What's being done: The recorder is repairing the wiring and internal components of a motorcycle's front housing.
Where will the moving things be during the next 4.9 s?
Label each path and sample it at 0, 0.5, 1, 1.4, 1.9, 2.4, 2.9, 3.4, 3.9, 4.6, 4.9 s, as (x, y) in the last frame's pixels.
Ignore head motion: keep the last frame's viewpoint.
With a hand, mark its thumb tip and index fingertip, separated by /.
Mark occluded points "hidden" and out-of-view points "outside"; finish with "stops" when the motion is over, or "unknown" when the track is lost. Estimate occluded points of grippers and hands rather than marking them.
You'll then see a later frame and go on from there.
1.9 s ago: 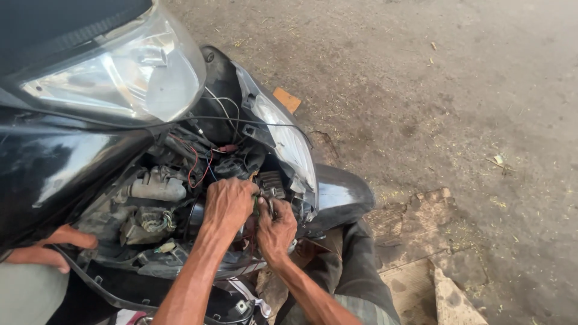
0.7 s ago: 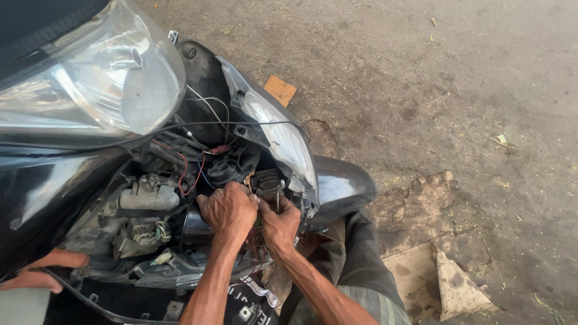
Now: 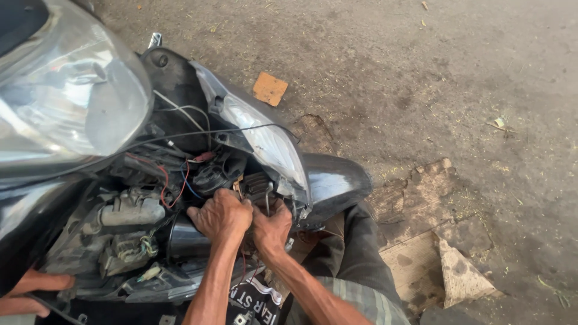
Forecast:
silver ring spanner: (267, 200) (271, 208) (265, 211) (260, 213) (256, 216) (254, 217) (255, 221) (258, 224) (257, 227) (248, 250) (243, 218)
left hand: (248, 199)/(238, 204) (247, 204)/(240, 210) (242, 204)/(232, 216) (239, 215)/(231, 215) (240, 219)/(232, 221) (236, 220)/(226, 218) (234, 222)/(224, 225) (231, 222)/(222, 222) (237, 222)/(223, 222) (229, 223)/(221, 229) (231, 226)/(224, 230)
right hand: (250, 202)/(260, 205) (261, 201)/(263, 207) (251, 208)/(257, 212) (243, 215)/(266, 209) (242, 218)/(267, 213) (244, 221)/(260, 216) (241, 225)/(256, 223) (243, 228)/(241, 231) (241, 234)/(239, 233) (242, 235)/(251, 251) (240, 215)/(243, 220)

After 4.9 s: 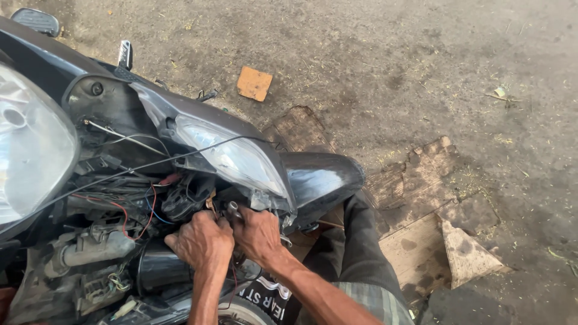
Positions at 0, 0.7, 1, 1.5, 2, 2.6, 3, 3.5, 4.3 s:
silver ring spanner: (235, 212) (239, 208) (251, 224) (253, 218) (244, 237) (243, 222) (241, 222) (289, 249) (264, 257)
left hand: (224, 219)/(218, 224) (227, 217)/(222, 219) (230, 217)/(222, 219) (232, 215)/(225, 218) (231, 212)/(224, 219) (233, 210)/(224, 216) (230, 212)/(223, 215) (226, 209)/(220, 223) (225, 213)/(223, 209)
right hand: (231, 210)/(236, 214) (232, 206)/(238, 210) (243, 222)/(246, 205) (237, 220)/(245, 205) (236, 234)/(242, 217) (233, 216)/(241, 217) (230, 218)/(240, 219) (271, 239)/(276, 236) (255, 251)/(245, 231)

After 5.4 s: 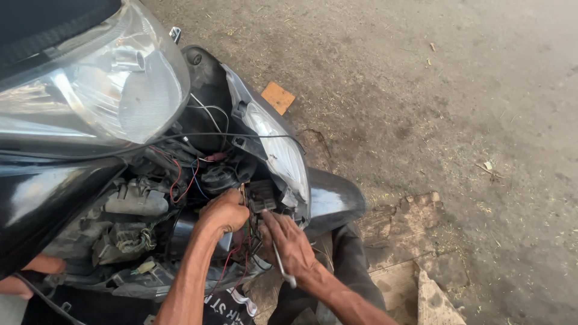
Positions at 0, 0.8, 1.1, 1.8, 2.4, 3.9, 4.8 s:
silver ring spanner: (278, 253) (279, 255) (276, 241) (274, 252) (277, 256) (276, 253) (278, 188)
left hand: (243, 212)/(247, 205) (249, 210)/(250, 204) (248, 209)/(252, 201) (247, 210)/(250, 205) (247, 210)/(254, 199) (250, 209)/(255, 202) (257, 209)/(254, 196)
right hand: (263, 229)/(266, 211) (266, 231)/(267, 212) (258, 218)/(258, 208) (263, 235)/(265, 212) (265, 235)/(269, 212) (265, 230)/(269, 209) (263, 213)/(263, 183)

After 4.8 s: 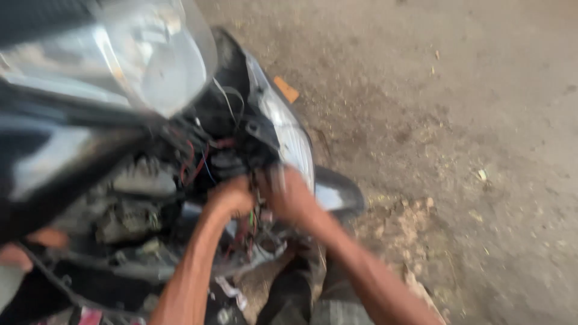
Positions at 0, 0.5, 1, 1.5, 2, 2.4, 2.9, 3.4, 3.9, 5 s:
silver ring spanner: (275, 183) (275, 245) (282, 249) (286, 204) (279, 206) (279, 256) (290, 229) (280, 254) (283, 251) (286, 246)
right hand: (260, 208)/(261, 178) (265, 223)/(269, 202) (270, 225)/(272, 208) (268, 199)/(271, 195) (259, 208)/(260, 200) (267, 232)/(271, 211) (272, 214)/(272, 210) (268, 236)/(269, 208) (271, 232)/(270, 207) (266, 222)/(266, 210)

